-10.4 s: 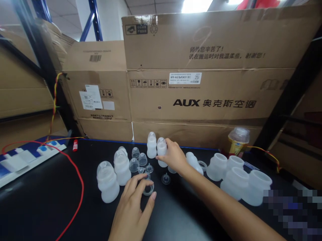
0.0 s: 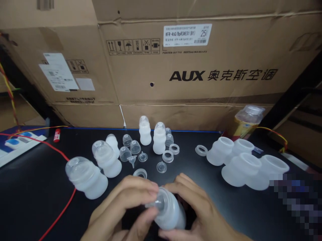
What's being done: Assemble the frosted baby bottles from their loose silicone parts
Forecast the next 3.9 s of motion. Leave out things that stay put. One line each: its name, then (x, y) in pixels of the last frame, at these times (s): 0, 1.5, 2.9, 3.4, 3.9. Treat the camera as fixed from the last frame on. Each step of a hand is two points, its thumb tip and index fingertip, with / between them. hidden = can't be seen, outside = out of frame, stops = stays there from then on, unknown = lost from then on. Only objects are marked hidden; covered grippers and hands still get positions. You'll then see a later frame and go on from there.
clear silicone nipple: hidden (167, 194) (172, 196) (172, 196) (175, 195)
right hand: outside/(162, 195) (159, 230)/(162, 196) (178, 222)/(179, 204) (180, 228)/(178, 207) (184, 227)/(182, 200)

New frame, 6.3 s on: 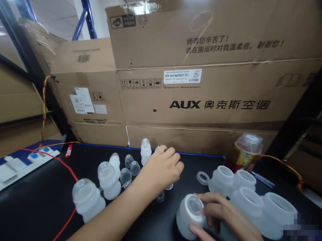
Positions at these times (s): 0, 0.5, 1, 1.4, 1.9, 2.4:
clear silicone nipple: hidden hidden (191, 204) (192, 203) (189, 196) (191, 203)
clear dome bottle cap: hidden hidden hidden (191, 176) (189, 196) (191, 204)
left hand: (176, 167)/(175, 170) (179, 165)/(178, 157) (179, 167)/(176, 159) (201, 189)/(195, 174) (206, 221)/(194, 186) (201, 230)/(203, 200)

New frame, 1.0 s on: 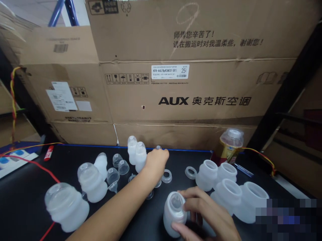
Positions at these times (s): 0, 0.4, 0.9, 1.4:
clear silicone nipple: (176, 200) (177, 199) (174, 193) (177, 199)
clear dome bottle cap: hidden (174, 174) (171, 194) (173, 202)
left hand: (168, 164)/(166, 156) (186, 185)/(179, 170) (189, 216)/(179, 182) (184, 225)/(187, 196)
right hand: (176, 221)/(183, 216) (178, 216)/(183, 212) (178, 211)/(189, 199) (164, 225)/(164, 204)

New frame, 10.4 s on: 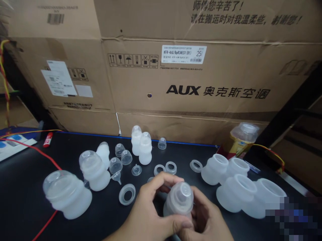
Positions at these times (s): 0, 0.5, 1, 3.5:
frosted baby bottle body: (177, 213) (177, 211) (178, 211) (172, 201)
clear silicone nipple: (183, 194) (183, 196) (184, 192) (179, 183)
translucent screw collar ring: (181, 202) (180, 203) (182, 200) (176, 190)
clear dome bottle cap: (182, 197) (182, 199) (183, 195) (177, 185)
left hand: (196, 231)/(182, 187) (194, 232)/(183, 187) (188, 229)/(186, 188) outside/(176, 172)

